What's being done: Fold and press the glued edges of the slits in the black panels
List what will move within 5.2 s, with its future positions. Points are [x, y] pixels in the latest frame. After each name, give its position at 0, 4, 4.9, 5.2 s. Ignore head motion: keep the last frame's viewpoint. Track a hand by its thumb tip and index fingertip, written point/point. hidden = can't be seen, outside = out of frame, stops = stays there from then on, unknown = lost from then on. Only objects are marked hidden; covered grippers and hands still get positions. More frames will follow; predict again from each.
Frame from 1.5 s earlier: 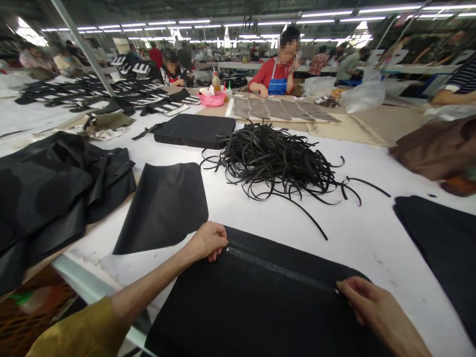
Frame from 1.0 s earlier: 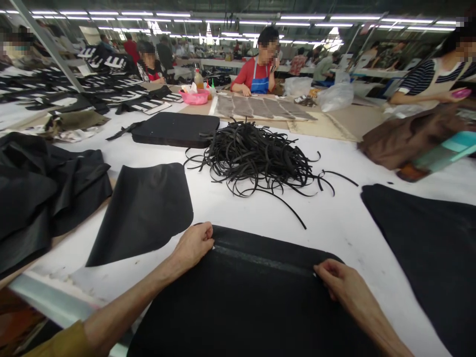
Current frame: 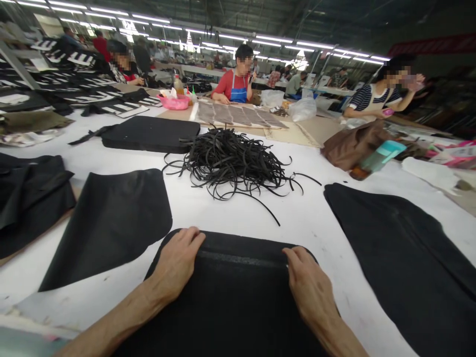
black panel with slit: [231, 300] [230, 276] [239, 313] [240, 317]
left hand: [193, 250]/[208, 241] [236, 301]/[247, 291] [237, 322]/[254, 290] [244, 312]/[255, 289]
right hand: [291, 262]/[280, 252] [249, 244]/[249, 246] [262, 234]/[260, 238] [263, 240]/[266, 247]

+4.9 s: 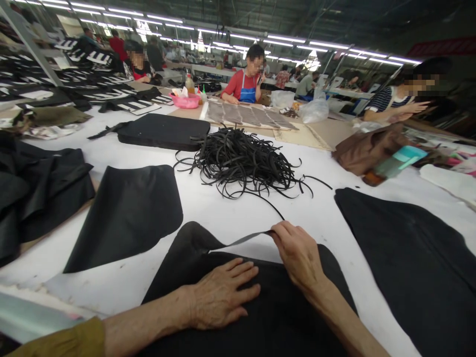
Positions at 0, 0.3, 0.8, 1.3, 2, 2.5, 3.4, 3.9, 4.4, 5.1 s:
left hand: [247, 318]/[264, 289] [254, 309]/[266, 288] [269, 270]/[275, 271] [270, 275]/[275, 283] [241, 266]/[244, 271] [221, 258]/[228, 262] [226, 261]/[229, 264] [225, 271]/[232, 267] [225, 275]/[241, 268] [209, 269]/[226, 268]
right hand: [273, 234]/[271, 238] [274, 240]/[277, 247] [270, 241]/[275, 245] [309, 258]/[291, 246] [287, 276]/[281, 281] [262, 268]/[252, 266] [249, 269]/[243, 269] [245, 275]/[237, 266] [265, 285]/[257, 275] [312, 300]/[296, 285]

